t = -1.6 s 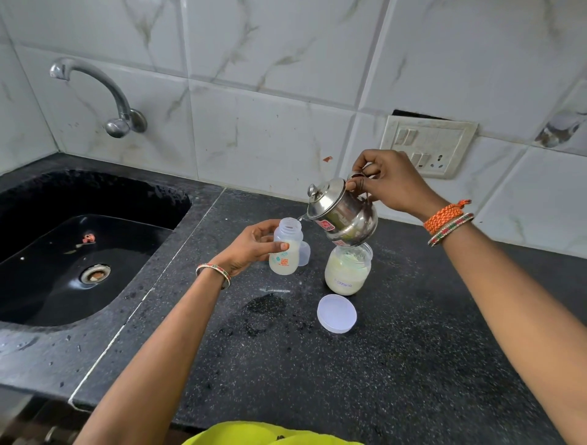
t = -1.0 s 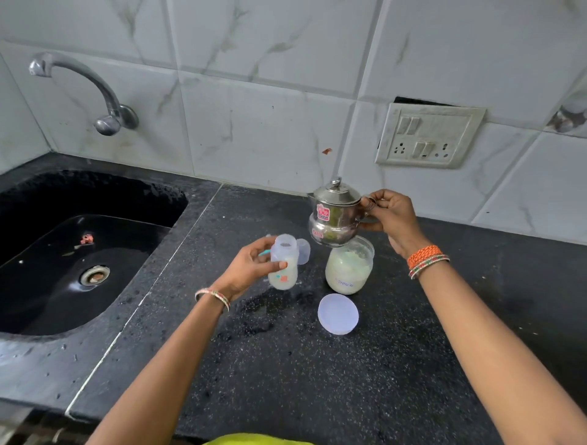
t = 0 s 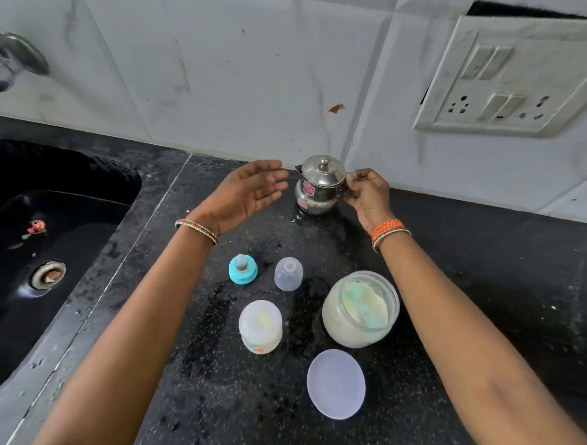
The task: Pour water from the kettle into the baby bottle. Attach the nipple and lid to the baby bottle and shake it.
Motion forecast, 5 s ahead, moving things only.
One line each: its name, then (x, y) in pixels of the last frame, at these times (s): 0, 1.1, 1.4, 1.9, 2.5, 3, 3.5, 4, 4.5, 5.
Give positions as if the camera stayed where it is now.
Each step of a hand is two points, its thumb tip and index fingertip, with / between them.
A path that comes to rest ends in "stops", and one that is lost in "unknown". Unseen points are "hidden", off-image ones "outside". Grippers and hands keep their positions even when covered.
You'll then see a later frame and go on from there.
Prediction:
nipple with turquoise ring: (243, 269) (242, 258) (260, 284) (266, 302) (272, 294) (269, 297) (266, 302) (267, 310) (266, 312) (270, 294)
left hand: (271, 181)/(282, 167) (204, 300)/(202, 282) (247, 328)/(251, 296) (269, 338)/(260, 295) (279, 345)/(268, 301) (279, 349)/(267, 297) stops
right hand: (345, 182)/(351, 179) (243, 251)/(234, 251) (260, 282)/(247, 277) (267, 297)/(254, 299) (271, 332)/(247, 300) (267, 335)/(248, 300) (258, 333)/(239, 299) (229, 318)/(265, 294) (229, 337)/(293, 331) (268, 332)/(272, 287)

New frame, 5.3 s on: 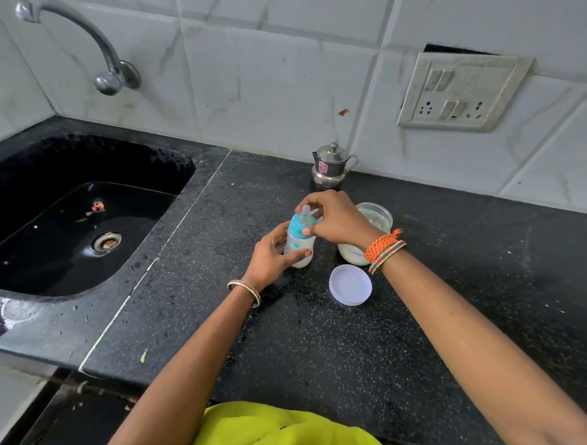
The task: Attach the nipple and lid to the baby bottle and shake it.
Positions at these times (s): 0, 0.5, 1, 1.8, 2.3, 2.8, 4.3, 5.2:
nipple with turquoise ring: (302, 224) (301, 227) (302, 227) (304, 230) (298, 226) (295, 228) stops
clear bottle cap: (316, 219) (316, 219) (316, 219) (316, 219) (316, 219) (316, 219) (296, 216) (296, 218)
left hand: (310, 253)/(302, 224) (304, 259)/(302, 233) (309, 258)/(302, 236) (308, 256)/(304, 238) (298, 262)/(298, 231) (300, 247)/(297, 244) (303, 255)/(290, 232) (298, 255)/(291, 232)
right hand: (303, 233)/(297, 213) (301, 243)/(292, 222) (289, 234)/(309, 217) (292, 232)/(306, 218) (290, 230)/(297, 216) (283, 228)/(296, 215) (282, 217)/(294, 210) (291, 225)/(294, 208)

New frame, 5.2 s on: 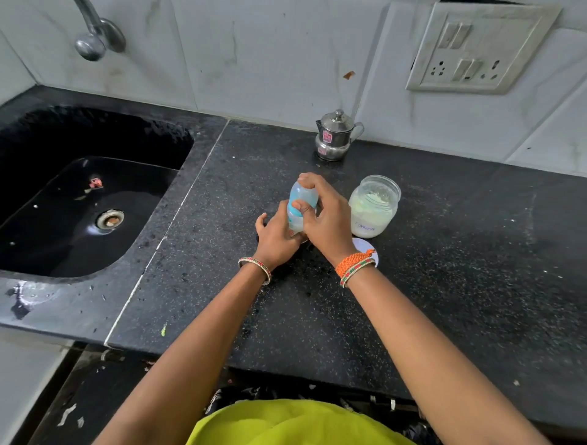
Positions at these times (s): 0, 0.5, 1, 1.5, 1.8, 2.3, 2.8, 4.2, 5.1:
patterned baby bottle: (297, 223) (297, 224) (330, 146) (335, 146) (324, 158) (305, 187) (351, 147) (348, 132) (367, 151)
nipple with turquoise ring: (299, 206) (298, 206) (355, 111) (381, 124) (362, 132) (330, 155) (398, 127) (396, 105) (398, 106)
clear bottle cap: (304, 194) (301, 192) (367, 90) (404, 118) (384, 122) (340, 142) (417, 130) (418, 96) (410, 87)
left hand: (305, 230)/(298, 207) (295, 235)/(298, 212) (267, 204)/(271, 179) (264, 177)/(274, 167) (275, 171)/(284, 167) (291, 177)/(304, 193) (260, 180)/(268, 180) (311, 181)/(313, 175) (304, 184)/(308, 175)
right hand: (299, 201)/(301, 183) (288, 225)/(302, 181) (319, 131)/(396, 55) (351, 124)/(420, 97) (338, 131)/(398, 102) (313, 160)/(341, 130) (379, 110)/(406, 120) (368, 95)/(440, 74) (375, 112)/(412, 70)

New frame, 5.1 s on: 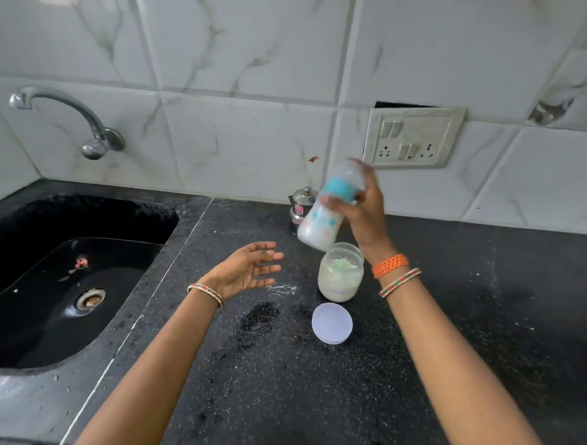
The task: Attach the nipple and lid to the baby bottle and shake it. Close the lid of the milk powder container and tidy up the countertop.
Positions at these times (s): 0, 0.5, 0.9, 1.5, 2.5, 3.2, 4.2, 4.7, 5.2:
patterned baby bottle: (321, 226) (292, 235) (282, 231) (291, 241) (315, 229) (294, 248) (292, 256) (276, 270) (280, 279)
nipple with turquoise ring: (340, 190) (292, 199) (296, 192) (301, 212) (345, 208) (306, 210) (299, 228) (275, 247) (281, 259)
clear bottle cap: (349, 174) (293, 184) (301, 176) (303, 198) (356, 204) (311, 195) (302, 214) (277, 237) (282, 247)
left hand: (274, 255)/(278, 246) (277, 268)/(283, 262) (270, 263)/(277, 256) (268, 259)/(274, 251) (279, 242)/(297, 256) (274, 231)/(283, 237) (255, 250)/(269, 255) (238, 269)/(251, 268) (261, 297)/(274, 295)
right hand: (321, 196)/(348, 162) (277, 213)/(296, 173) (271, 201)/(304, 157) (279, 218)/(311, 177) (326, 206)/(345, 198) (290, 220)/(318, 180) (278, 235)/(298, 204) (263, 257)/(276, 231) (309, 269)/(310, 265)

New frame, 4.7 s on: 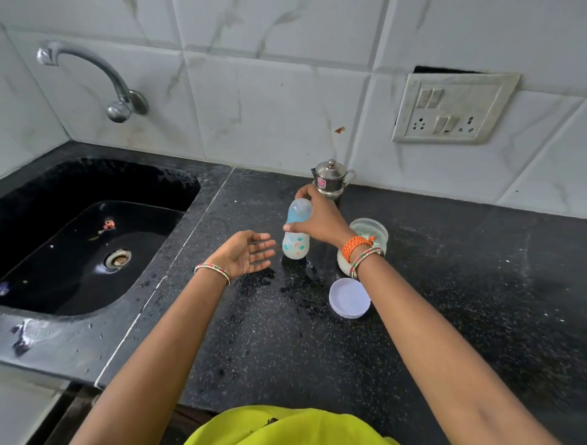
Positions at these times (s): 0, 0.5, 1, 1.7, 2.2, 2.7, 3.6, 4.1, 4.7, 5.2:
nipple with turquoise ring: (297, 219) (302, 231) stops
round lavender jar lid: (349, 298) (349, 298) (339, 292) (365, 231) (368, 236) (368, 232) stops
left hand: (258, 238)/(271, 239) (281, 267)/(294, 267) (320, 288)/(330, 278) (361, 258)/(334, 226) (373, 262)/(357, 231) stops
right hand: (284, 228)/(298, 202) (331, 243)/(332, 239) (338, 279)/(339, 277) (369, 253)/(356, 214) (348, 218)/(386, 234) (367, 249)/(345, 223) (366, 247)/(347, 222) (344, 230)/(364, 216) (359, 231)/(370, 198) (351, 245)/(355, 216)

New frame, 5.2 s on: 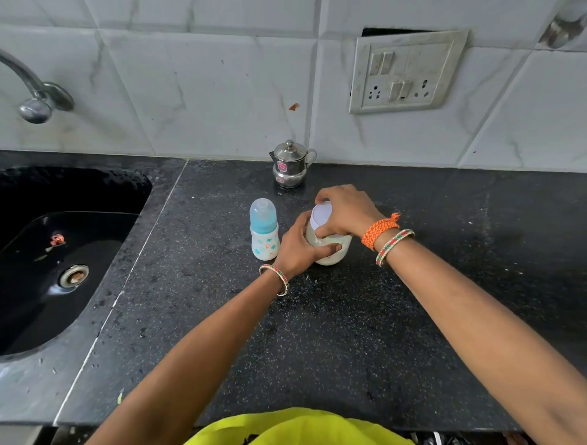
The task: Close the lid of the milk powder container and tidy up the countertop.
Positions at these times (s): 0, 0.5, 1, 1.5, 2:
nipple with turquoise ring: (263, 222) (263, 222) (263, 222) (263, 222) (276, 220)
clear bottle cap: (262, 210) (262, 210) (262, 210) (262, 210) (277, 207)
milk powder jar: (328, 241) (343, 193) (336, 164) stops
round lavender jar lid: (327, 217) (356, 170) (336, 145) stops
left hand: (340, 247)/(320, 214) (311, 177)/(315, 157) (278, 147)/(283, 139) (265, 177)/(273, 164) (248, 221)/(256, 209)
right hand: (315, 231)/(317, 200) (344, 186)/(341, 159) (337, 162)/(324, 144) (293, 191)/(288, 154) (263, 236)/(281, 190)

